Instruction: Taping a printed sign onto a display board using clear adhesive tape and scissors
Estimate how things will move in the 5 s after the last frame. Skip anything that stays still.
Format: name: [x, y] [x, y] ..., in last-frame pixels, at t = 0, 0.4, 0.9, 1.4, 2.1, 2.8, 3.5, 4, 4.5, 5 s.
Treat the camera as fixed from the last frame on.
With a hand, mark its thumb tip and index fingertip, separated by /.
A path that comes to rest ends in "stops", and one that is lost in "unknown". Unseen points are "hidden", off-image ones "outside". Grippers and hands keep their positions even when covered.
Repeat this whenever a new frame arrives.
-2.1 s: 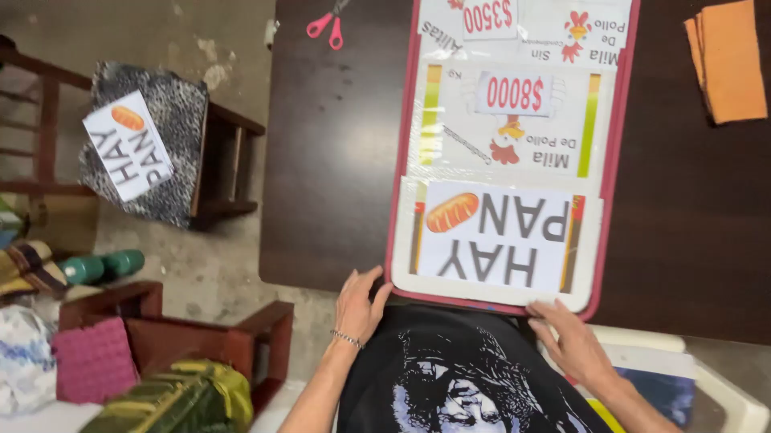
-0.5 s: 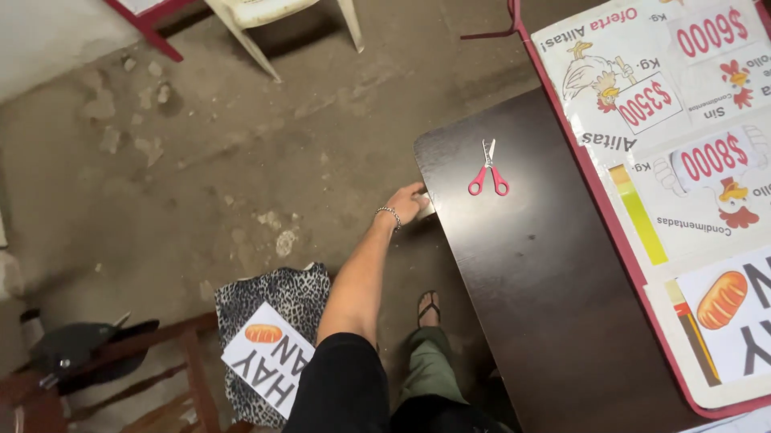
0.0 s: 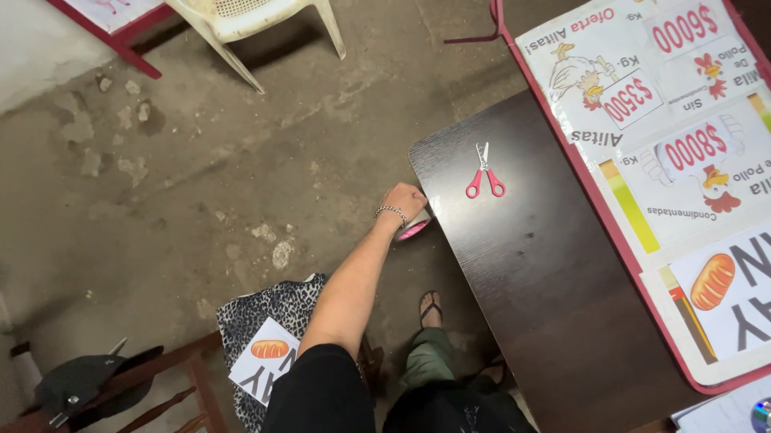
red-handled scissors: [484, 173] [484, 173] [484, 173] [484, 173] [484, 173] [484, 173] [570, 298] [580, 304] stops
roll of clear adhesive tape: [413, 225] [441, 260] [499, 336] [640, 432] outside outside outside outside [737, 387] [728, 381]
left hand: [425, 202]/[425, 203] [428, 206]/[426, 208] [506, 307]/[510, 308] [628, 391]/[624, 391] outside [533, 211]/[506, 189] [609, 306]/[577, 299] outside [717, 406]/[704, 376] [716, 398]/[699, 364]

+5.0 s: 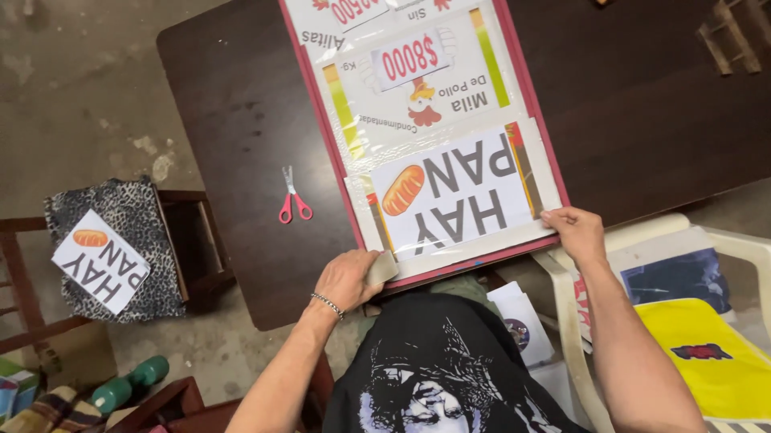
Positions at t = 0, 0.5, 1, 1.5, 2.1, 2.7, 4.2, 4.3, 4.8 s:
roll of clear adhesive tape: [382, 268] [380, 271] [357, 361] [381, 422] outside outside outside stops
left hand: [383, 286]/[378, 257] [386, 289]/[376, 262] [377, 354]/[372, 331] [383, 395]/[383, 394] outside outside/[316, 432] [370, 430]/[373, 425] [370, 429]/[373, 426] outside/[373, 425]
right hand: [542, 215]/[544, 214] [541, 216]/[543, 215] [440, 197]/[444, 191] [325, 249]/[335, 242] [323, 325]/[325, 321] [325, 300]/[329, 296] [316, 316]/[318, 310] [313, 319]/[321, 290] [287, 246]/[296, 224]

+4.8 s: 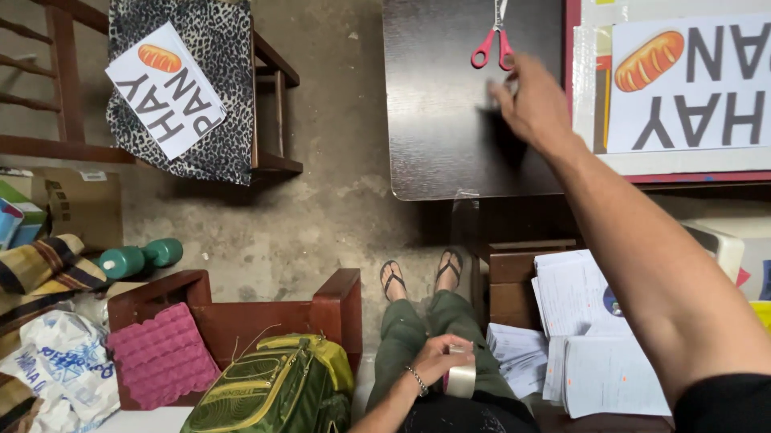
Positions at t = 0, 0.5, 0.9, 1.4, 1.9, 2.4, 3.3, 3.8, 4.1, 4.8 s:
red-handled scissors: [496, 36] [490, 42] [491, 54] [546, 358] [517, 370] [496, 362] [522, 428] [518, 351] [531, 277] [529, 224]
roll of clear adhesive tape: [459, 379] [458, 382] [465, 387] [465, 390] [466, 396] [466, 397] [461, 392] [504, 337] [509, 271] [510, 226]
left hand: [472, 357]/[471, 348] [469, 362]/[468, 352] [473, 365]/[475, 355] [476, 370]/[474, 359] [474, 373]/[472, 359] [479, 373]/[475, 359] [468, 366]/[470, 361] [516, 309]/[516, 309] [514, 244]/[514, 241] [512, 196]/[508, 195]
right hand: [491, 85]/[505, 63] [491, 49]/[512, 47] [499, 76]/[506, 55] [557, 383]/[534, 362] [532, 395]/[512, 374] [514, 388]/[491, 366] outside [484, 365]/[506, 332] [503, 292]/[518, 268] [507, 238]/[520, 216]

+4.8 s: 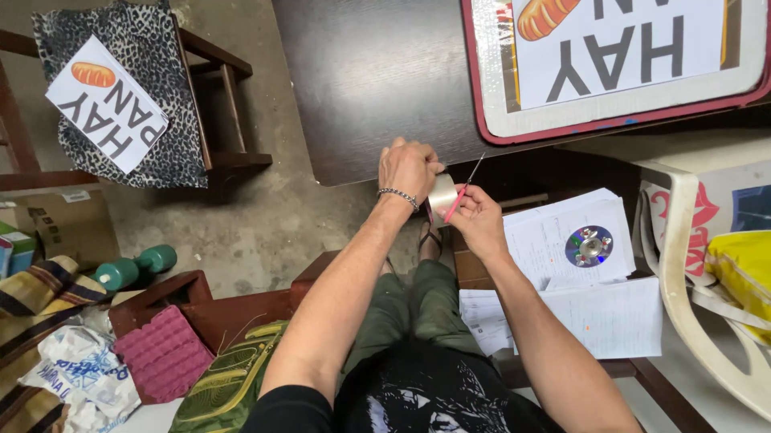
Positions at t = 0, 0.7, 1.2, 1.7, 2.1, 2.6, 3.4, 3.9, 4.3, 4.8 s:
red-handled scissors: [461, 192] [465, 192] [475, 206] [490, 256] [439, 163] [398, 123] stops
roll of clear adhesive tape: [441, 198] [442, 198] [451, 214] [460, 248] [386, 265] [333, 288] [490, 195] [497, 115] [484, 119] [397, 252]
left hand: [438, 168]/[434, 167] [441, 167]/[434, 170] [452, 182]/[444, 181] [460, 266]/[450, 258] [387, 279]/[386, 293] [335, 307]/[324, 323] [483, 228]/[488, 195] [497, 139]/[497, 99] [485, 141]/[470, 121] [412, 248]/[405, 223]
right hand: [438, 211]/[452, 186] [440, 211]/[453, 187] [451, 227]/[463, 201] [458, 276]/[478, 243] [430, 200]/[439, 171] [371, 143]/[384, 137] [517, 159]/[517, 158] [701, 62]/[706, 61] [718, 65]/[720, 64] [646, 56]/[641, 53]

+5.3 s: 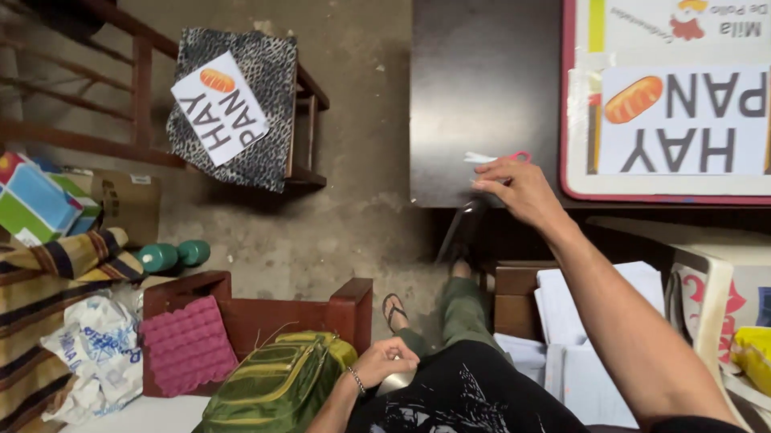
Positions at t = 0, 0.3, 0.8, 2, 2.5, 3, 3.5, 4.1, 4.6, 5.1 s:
red-handled scissors: [500, 159] [500, 159] [500, 159] [510, 166] [506, 303] [483, 374] [466, 373] [462, 370] [483, 405] [503, 327]
roll of clear adhesive tape: [396, 375] [386, 391] [434, 393] [440, 399] [439, 399] [442, 400] [438, 403] [433, 403] [421, 408] [418, 333]
left hand: [416, 364]/[409, 363] [404, 374]/[405, 372] [448, 380]/[448, 381] [450, 383]/[452, 376] [450, 384]/[450, 372] [453, 385]/[452, 373] [450, 383]/[449, 371] [445, 373]/[446, 371] [428, 379]/[434, 376] [417, 306]/[423, 299]
right hand: [477, 186]/[478, 183] [438, 208]/[441, 197] [444, 206]/[451, 188] [532, 179]/[526, 161] [517, 324]/[508, 321] [495, 394]/[480, 378] [479, 397]/[463, 380] [481, 387]/[462, 379] [492, 428]/[475, 408] [498, 349]/[489, 318]

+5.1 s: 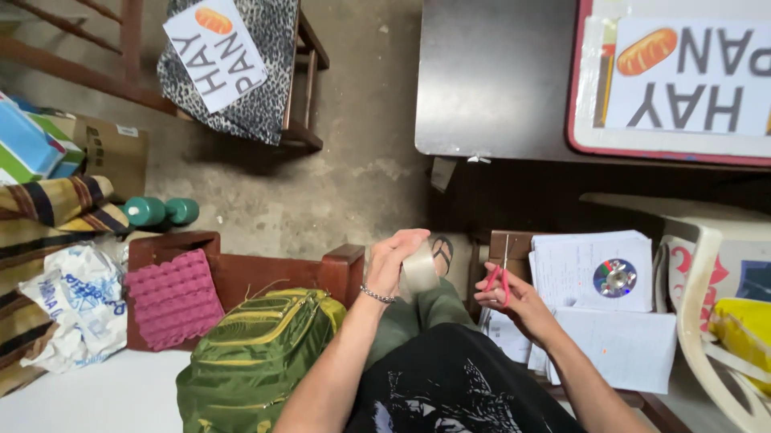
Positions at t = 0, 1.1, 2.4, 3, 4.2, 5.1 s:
red-handled scissors: [501, 274] [512, 114] [510, 99] stops
roll of clear adhesive tape: [419, 268] [458, 282] [505, 225] [644, 162] [592, 124] [539, 213]
left hand: [420, 241]/[425, 236] [462, 249]/[468, 251] [539, 210]/[538, 203] [630, 169]/[648, 152] [589, 145]/[576, 120] [578, 211]/[544, 198]
right hand: [496, 292]/[487, 265] [527, 129]/[526, 126] [525, 199]/[537, 184] [667, 158]/[665, 145] [763, 138]/[766, 134] outside

